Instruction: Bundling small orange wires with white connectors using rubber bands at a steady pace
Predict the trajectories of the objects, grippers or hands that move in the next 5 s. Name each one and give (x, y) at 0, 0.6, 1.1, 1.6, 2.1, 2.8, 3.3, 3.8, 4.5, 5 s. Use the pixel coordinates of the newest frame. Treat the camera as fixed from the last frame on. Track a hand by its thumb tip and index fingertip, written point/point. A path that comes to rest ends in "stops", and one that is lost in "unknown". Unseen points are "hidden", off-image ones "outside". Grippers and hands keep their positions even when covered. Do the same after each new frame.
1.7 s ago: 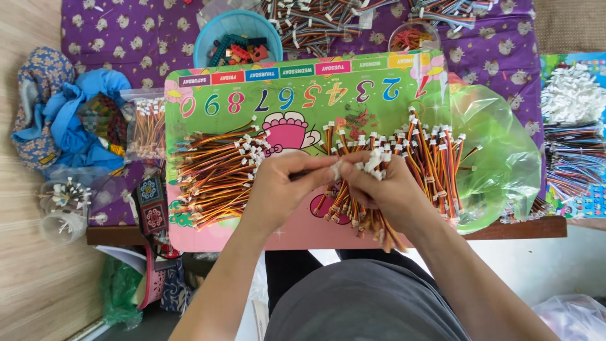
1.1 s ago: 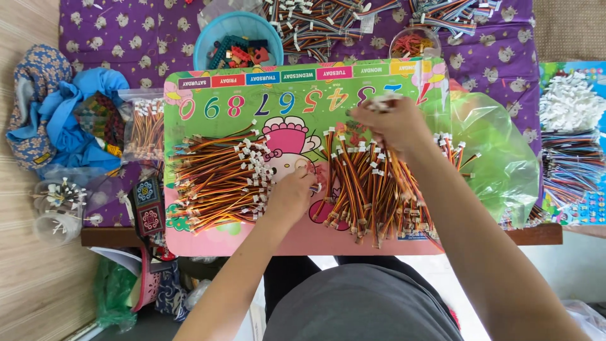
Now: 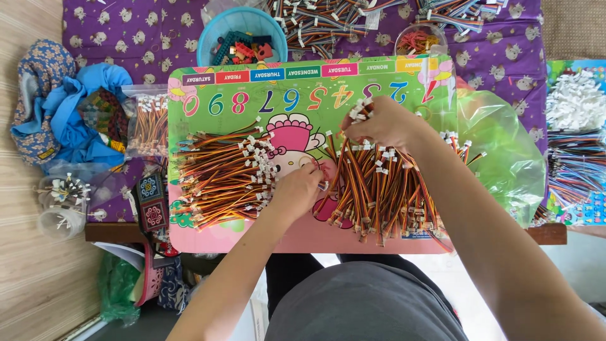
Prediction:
bundle of orange wires with white connectors: (379, 147) (440, 164) (402, 194) (389, 214) (419, 197) (419, 192) (403, 184) (401, 194) (404, 203) (406, 209)
short multicolored cable with wide white connector: (317, 185) (277, 146) (337, 175) (335, 184) (296, 169) (270, 97) (321, 135) (323, 181) (326, 196) (330, 195)
left hand: (317, 186)/(321, 181) (290, 152)/(285, 149) (342, 177)/(350, 169) (347, 181)/(351, 177) (302, 175)/(304, 171) (270, 100)/(273, 98) (324, 143)/(337, 127) (329, 187)/(346, 164) (342, 189)/(352, 183) (346, 200)/(352, 184)
right hand: (347, 138)/(352, 126) (393, 138)/(394, 127) (362, 177)/(359, 177) (356, 175)/(350, 179) (378, 180)/(375, 172) (380, 172)/(375, 168) (363, 160)/(358, 161) (352, 176)/(353, 152) (355, 185)/(349, 184) (351, 191)/(344, 186)

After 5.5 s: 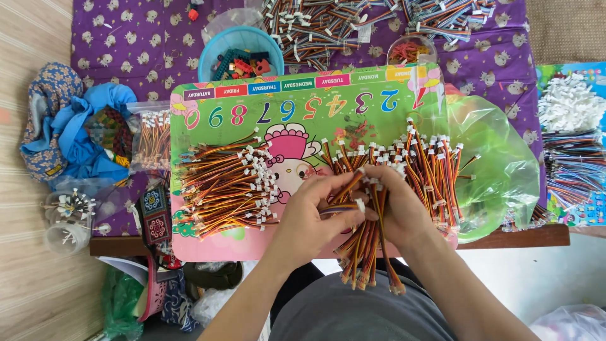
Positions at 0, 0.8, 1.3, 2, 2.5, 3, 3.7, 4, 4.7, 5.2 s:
bundle of orange wires with white connectors: (367, 232) (353, 230) (367, 193) (222, 167) (216, 156) hidden hidden hidden hidden hidden
short multicolored cable with wide white connector: (345, 207) (358, 174) (327, 203) (213, 183) (294, 183) (306, 183) (319, 193) (294, 212) (311, 202) (320, 211)
small bunch of orange wires with white connectors: hidden hidden hidden hidden hidden (384, 176) (324, 224) (333, 224) (359, 209) (364, 218)
left hand: (364, 216)/(352, 176) (378, 175)/(384, 186) (359, 205)/(352, 166) (208, 187)/(214, 173) (288, 190)/(298, 177) (307, 187)/(302, 182) (336, 200)/(338, 182) (296, 219)/(301, 211) (327, 208)/(331, 197) (327, 208)/(338, 202)
right hand: (365, 170)/(357, 173) (409, 177)/(337, 194) (376, 161)/(344, 161) (342, 147)/(342, 138) (324, 141)/(324, 136) (382, 154)/(374, 150) (337, 193)/(336, 196) (355, 190)/(351, 195) (341, 197)/(333, 199) (342, 203)/(335, 202)

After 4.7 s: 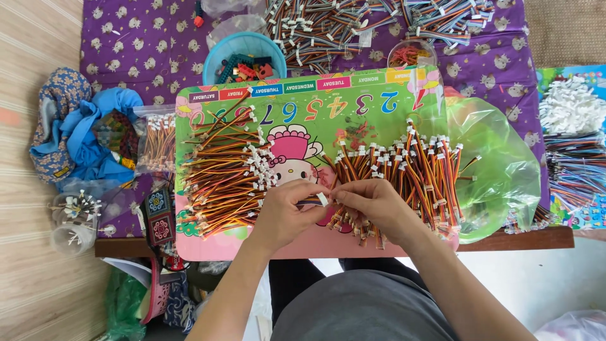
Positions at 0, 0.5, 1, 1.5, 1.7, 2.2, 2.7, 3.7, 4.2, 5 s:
short multicolored cable with wide white connector: (311, 201) (320, 209) (319, 202) (326, 193) (292, 168) (307, 171) (309, 172) (332, 183) (338, 191) (331, 175)
small bunch of orange wires with white connectors: (358, 208) (363, 217) (368, 212) (372, 206) (424, 184) (419, 180) (415, 180) (406, 194) (404, 196) (394, 197)
left hand: (326, 207)/(330, 196) (326, 207)/(337, 200) (327, 205)/(336, 190) (344, 196)/(343, 185) (300, 174)/(298, 164) (310, 176)/(305, 173) (312, 178)/(305, 177) (344, 184)/(350, 165) (349, 185)/(358, 172) (349, 174)/(350, 162)
right hand: (340, 196)/(332, 198) (341, 202)/(334, 202) (348, 197)/(340, 192) (357, 187)/(349, 188) (422, 146)/(420, 158) (404, 165)/(395, 160) (393, 161)/(389, 156) (368, 174)/(367, 158) (360, 182)/(352, 176) (357, 171)/(352, 175)

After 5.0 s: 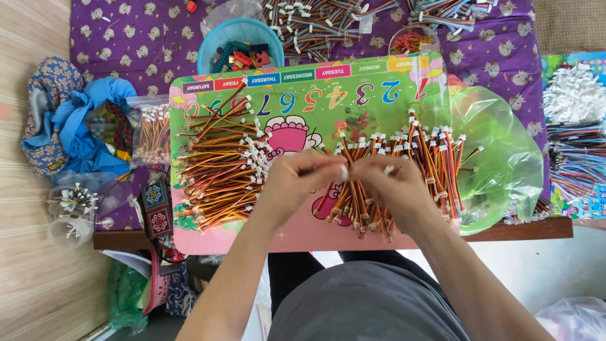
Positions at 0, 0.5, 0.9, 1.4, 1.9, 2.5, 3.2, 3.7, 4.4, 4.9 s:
short multicolored cable with wide white connector: (327, 171) (306, 168) (308, 167) (304, 162) (322, 184) (317, 187) (294, 158) (307, 157) (309, 157) (312, 161)
small bunch of orange wires with white connectors: (392, 194) (444, 174) (390, 189) (409, 184) (396, 209) (400, 208) (434, 179) (403, 184) (406, 183) (445, 183)
left hand: (346, 171)/(347, 158) (308, 172)/(306, 168) (306, 174)/(305, 172) (316, 174)/(315, 157) (331, 181)/(344, 165) (334, 197)/(340, 168) (312, 167)/(304, 153) (307, 161)/(306, 160) stops
right hand: (354, 167)/(349, 172) (417, 136)/(421, 143) (364, 175)/(372, 172) (365, 167)/(360, 162) (343, 173)/(340, 170) (347, 175)/(337, 171) (403, 135)/(398, 144) (388, 166)/(381, 161) (381, 165)/(378, 159) (409, 158)/(409, 157)

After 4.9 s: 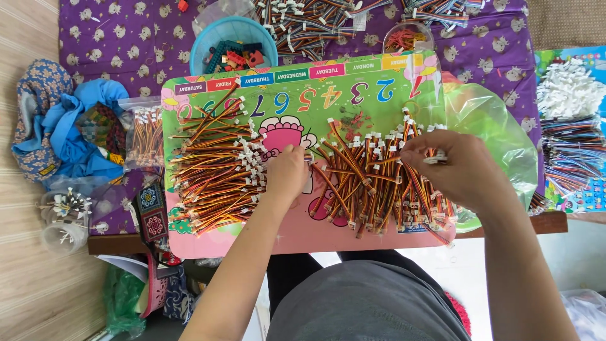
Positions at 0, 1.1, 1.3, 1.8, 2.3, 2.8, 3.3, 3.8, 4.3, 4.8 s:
short multicolored cable with wide white connector: (308, 159) (329, 180) (329, 183) (328, 186) (321, 181) (297, 164) (308, 163) (305, 162) (298, 153) (320, 180)
small bunch of orange wires with white connectors: (441, 180) (397, 196) (399, 195) (395, 197) (388, 199) (406, 146) (353, 134) (392, 127) (405, 173) (387, 194)
left hand: (302, 160)/(302, 157) (336, 181)/(346, 166) (336, 179)/(348, 168) (351, 216)/(348, 170) (340, 185)/(339, 174) (306, 166)/(304, 166) (323, 169)/(319, 160) (305, 166)/(306, 163) (308, 158)/(305, 143) (324, 174)/(339, 164)
right hand: (405, 155)/(405, 155) (358, 172)/(352, 149) (355, 175)/(353, 158) (356, 173)/(346, 172) (345, 180)/(337, 180) (395, 89)/(401, 110) (331, 120)/(333, 114) (364, 112)/(360, 105) (369, 158)/(363, 149) (339, 169)/(337, 166)

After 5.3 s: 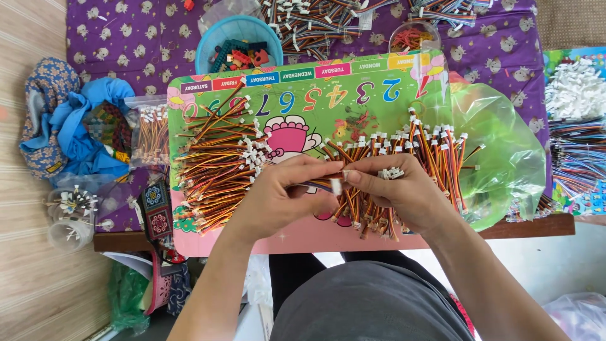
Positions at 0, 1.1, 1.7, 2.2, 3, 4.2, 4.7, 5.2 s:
short multicolored cable with wide white connector: (321, 184) (314, 161) (310, 155) (312, 158) (309, 164) (311, 173) (314, 177) (315, 170)
small bunch of orange wires with white connectors: (393, 199) (360, 151) (372, 144) (378, 172) (388, 183) (392, 195) (395, 193) (384, 199)
left hand: (338, 203)/(340, 166) (310, 164)/(314, 160) (319, 164)/(313, 157) (326, 163)/(323, 151) (324, 169)/(329, 151) (323, 174)/(331, 158) (335, 197)/(337, 159) (336, 178)/(329, 164)
right hand: (346, 176)/(341, 175) (332, 133)/(335, 130) (351, 126)/(343, 123) (337, 157)/(334, 153) (336, 160)/(335, 139) (335, 171)/(335, 168) (341, 158)/(333, 153) (335, 169)/(325, 170)

